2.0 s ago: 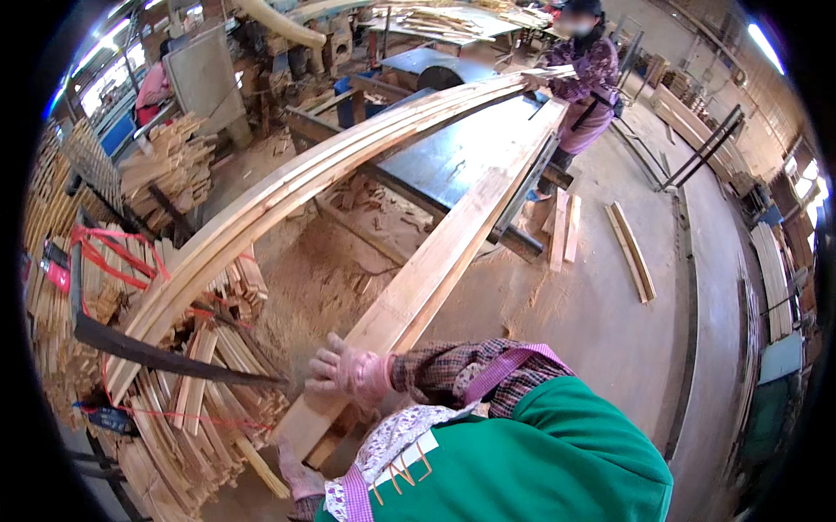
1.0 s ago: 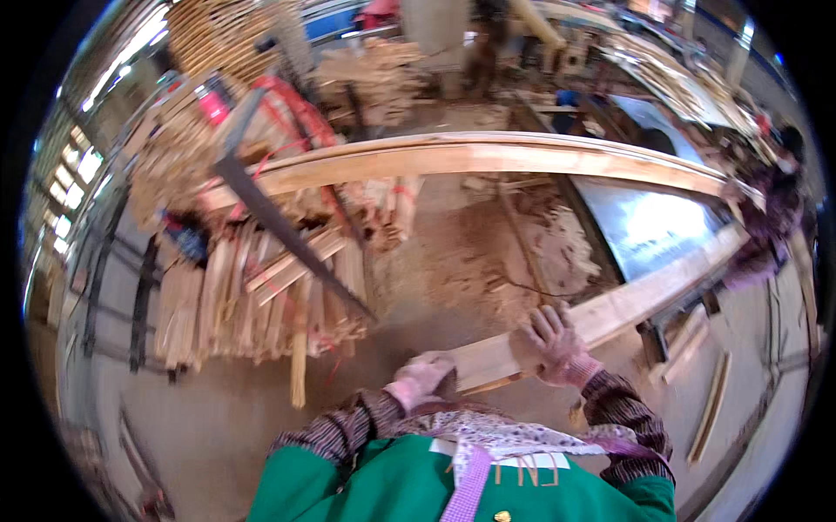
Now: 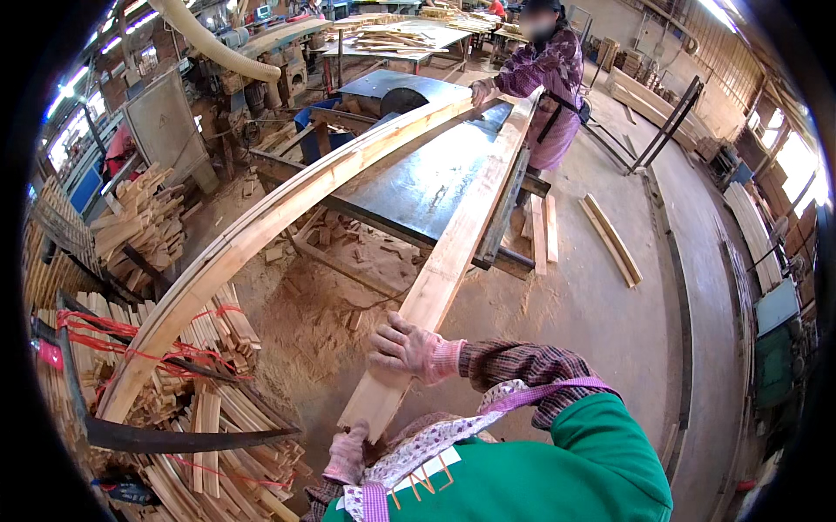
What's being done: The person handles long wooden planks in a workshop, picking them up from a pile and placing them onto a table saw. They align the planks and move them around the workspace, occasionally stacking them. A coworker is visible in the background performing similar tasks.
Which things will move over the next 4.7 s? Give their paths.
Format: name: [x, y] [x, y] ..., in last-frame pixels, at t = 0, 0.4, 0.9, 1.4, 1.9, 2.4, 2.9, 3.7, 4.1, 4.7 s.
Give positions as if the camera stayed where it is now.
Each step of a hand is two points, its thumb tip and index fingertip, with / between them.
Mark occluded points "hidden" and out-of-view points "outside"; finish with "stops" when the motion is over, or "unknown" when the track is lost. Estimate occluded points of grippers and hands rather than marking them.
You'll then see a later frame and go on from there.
stack of wide wooden planks: [453, 258] [453, 253] [449, 274] [436, 284] [445, 270] [439, 270] [438, 265] [436, 269] [437, 267] [416, 278]
bundle of long wooden planks: [287, 202] [287, 202] [287, 202] [287, 202] [287, 230] [295, 225] [302, 222] [301, 231] [311, 237] [280, 286]
left hand: [367, 430]/[356, 437] [362, 437]/[355, 424] [369, 424]/[361, 439] [286, 398]/[252, 374] [205, 337]/[176, 319] [221, 367]/[195, 345] [225, 362]/[205, 338] [216, 366]/[192, 339] [223, 368]/[206, 346] [258, 285]/[247, 280]
right hand: [410, 371]/[373, 352] [375, 386]/[376, 359] [357, 394]/[371, 388] [362, 392]/[375, 381] [357, 392]/[375, 387] [356, 389]/[376, 384] [354, 387]/[372, 385] [355, 385]/[372, 382] [355, 387]/[372, 384] [356, 385]/[372, 373]

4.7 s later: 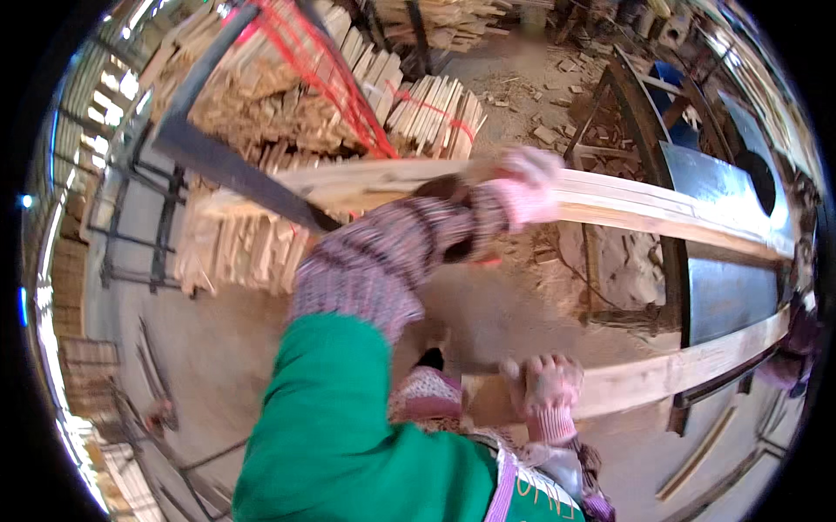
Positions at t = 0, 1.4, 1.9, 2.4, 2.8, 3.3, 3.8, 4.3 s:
stack of wide wooden planks: [653, 378] [686, 351] [685, 352] [676, 361] [684, 378] [678, 389] [700, 385] [707, 368]
bundle of long wooden planks: [549, 193] [623, 191] [603, 183] [581, 179] stops
left hand: [536, 174]/[532, 156] [413, 195]/[425, 130] [368, 196]/[366, 153] [497, 390]/[511, 327] [470, 416]/[483, 347] [466, 341]/[471, 276] [770, 446]/[774, 413] [594, 452]/[631, 415]
right hand: [502, 370]/[524, 376] [480, 327]/[498, 333] [478, 355]/[489, 342] [496, 357]/[498, 333] [535, 376]/[555, 359] [541, 387]/[558, 370] [536, 383]/[554, 370] [534, 381]/[546, 367]

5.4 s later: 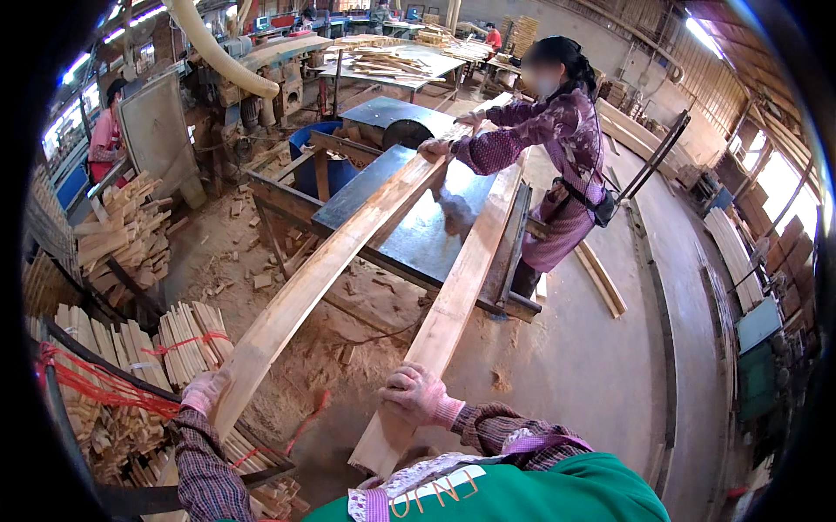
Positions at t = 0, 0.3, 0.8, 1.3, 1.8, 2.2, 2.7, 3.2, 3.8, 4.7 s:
stack of wide wooden planks: [460, 294] [461, 298] [463, 293] [463, 296] [466, 301] [473, 291] [473, 294] [454, 322] [466, 301] [466, 299]
bundle of long wooden planks: [320, 268] [335, 258] [347, 247] [358, 282] stops
left hand: [225, 374]/[220, 380] [242, 406]/[214, 366] [237, 401]/[214, 363] [318, 426]/[278, 388] [389, 449]/[368, 429] [384, 446]/[363, 428] [388, 448]/[372, 433] [400, 444]/[380, 425] [392, 447]/[375, 432] [385, 447]/[360, 429]

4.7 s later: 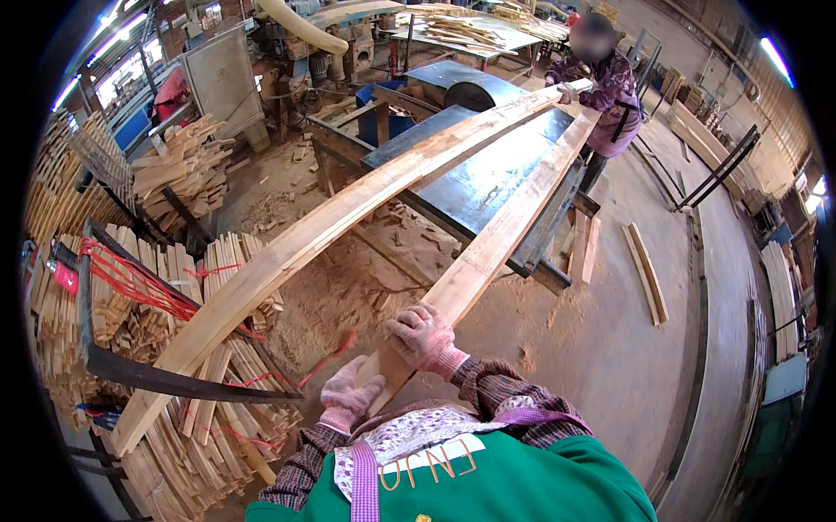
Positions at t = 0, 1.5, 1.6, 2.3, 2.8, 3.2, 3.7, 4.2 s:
stack of wide wooden planks: [490, 251] [490, 233] [493, 227] [495, 233] [474, 219] [482, 227] [465, 225] [440, 262]
bundle of long wooden planks: [333, 219] [376, 186] [383, 179] [403, 191] [369, 224] [406, 195] [418, 206] [395, 257]
left hand: [379, 382]/[362, 360] [320, 301]/[312, 298] [314, 294]/[307, 293] [268, 290]/[266, 294] [385, 216]/[368, 231] [292, 283]/[282, 290] [381, 240]/[364, 260] [305, 365]/[305, 355]
right hand: [394, 342]/[390, 326] [392, 342]/[390, 326] [392, 342]/[390, 326] [384, 332]/[382, 318] [395, 334]/[386, 307] [381, 337]/[357, 319] [392, 319]/[366, 300] [409, 337]/[392, 305]

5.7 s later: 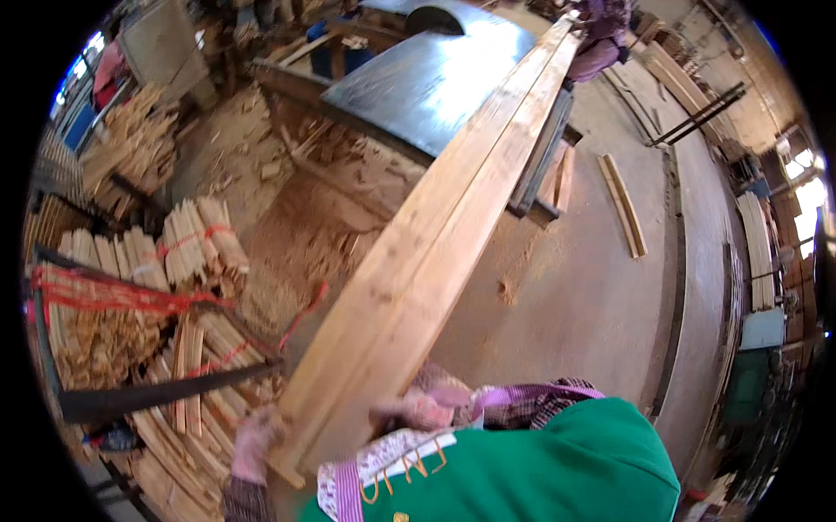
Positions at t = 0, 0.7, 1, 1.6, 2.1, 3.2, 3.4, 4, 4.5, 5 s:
stack of wide wooden planks: [451, 261] [492, 206] [484, 187] [380, 169] [373, 153] [385, 156] [386, 153] [367, 129] [365, 129] [359, 132]
bundle of long wooden planks: [425, 222] [465, 179] [459, 159] [344, 161] [345, 132] [352, 140] [353, 138] [339, 107] [335, 111] [329, 114]
left hand: [282, 419]/[277, 408] [315, 379]/[308, 350] [306, 360]/[295, 338] [250, 303]/[249, 294] [219, 279]/[227, 273] [240, 299]/[246, 289] [241, 301]/[245, 290] [208, 278]/[223, 271] [213, 278]/[224, 270] [206, 268]/[220, 261]
right hand: [378, 410]/[371, 406] [447, 284]/[448, 286] [425, 269]/[427, 272] [365, 201]/[363, 206] [324, 195]/[329, 203] [343, 203]/[345, 208] [345, 206]/[346, 209] [312, 186]/[309, 195] stops

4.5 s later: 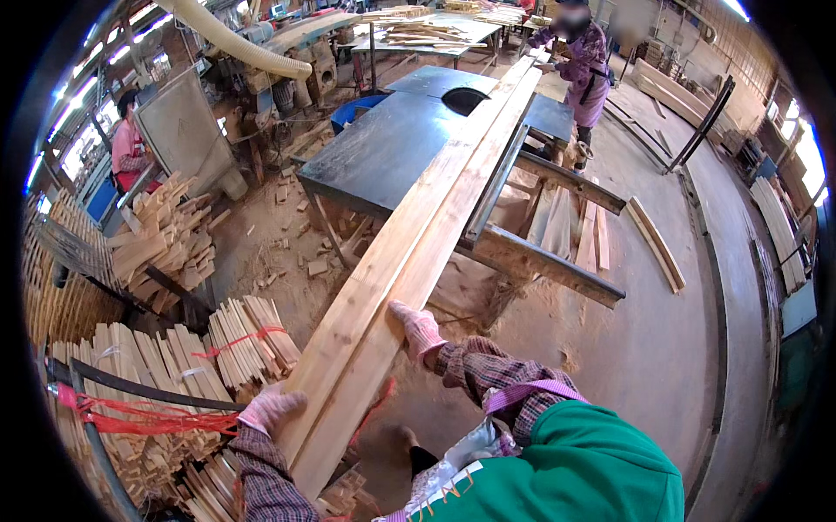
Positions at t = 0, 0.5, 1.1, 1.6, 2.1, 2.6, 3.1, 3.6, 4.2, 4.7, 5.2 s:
stack of wide wooden planks: [438, 241] [433, 246] [429, 254] [512, 263] [520, 245] [478, 236] [473, 235] [452, 235] [450, 235] [444, 259] [500, 232]
bundle of long wooden planks: [405, 224] [400, 228] [397, 236] [480, 251] [491, 231] [454, 219] [445, 219] [422, 220] [420, 216] [413, 241] [480, 216]
left hand: [302, 398]/[307, 385] [295, 389]/[302, 378] [295, 390]/[300, 381] [392, 446]/[391, 431] [376, 450]/[374, 434] [316, 414]/[309, 410] [314, 406]/[311, 407] [298, 401]/[289, 403] [294, 391]/[289, 392] [311, 386]/[307, 388] [392, 384]/[353, 370]
right hand: [393, 300]/[389, 307] [389, 298]/[385, 303] [389, 297]/[388, 302] [494, 246]/[509, 218] [509, 242]/[540, 220] [478, 235]/[485, 210] [472, 232]/[475, 209] [457, 222]/[460, 202] [466, 221]/[471, 215] [458, 314]/[469, 288] [644, 389]/[637, 391]

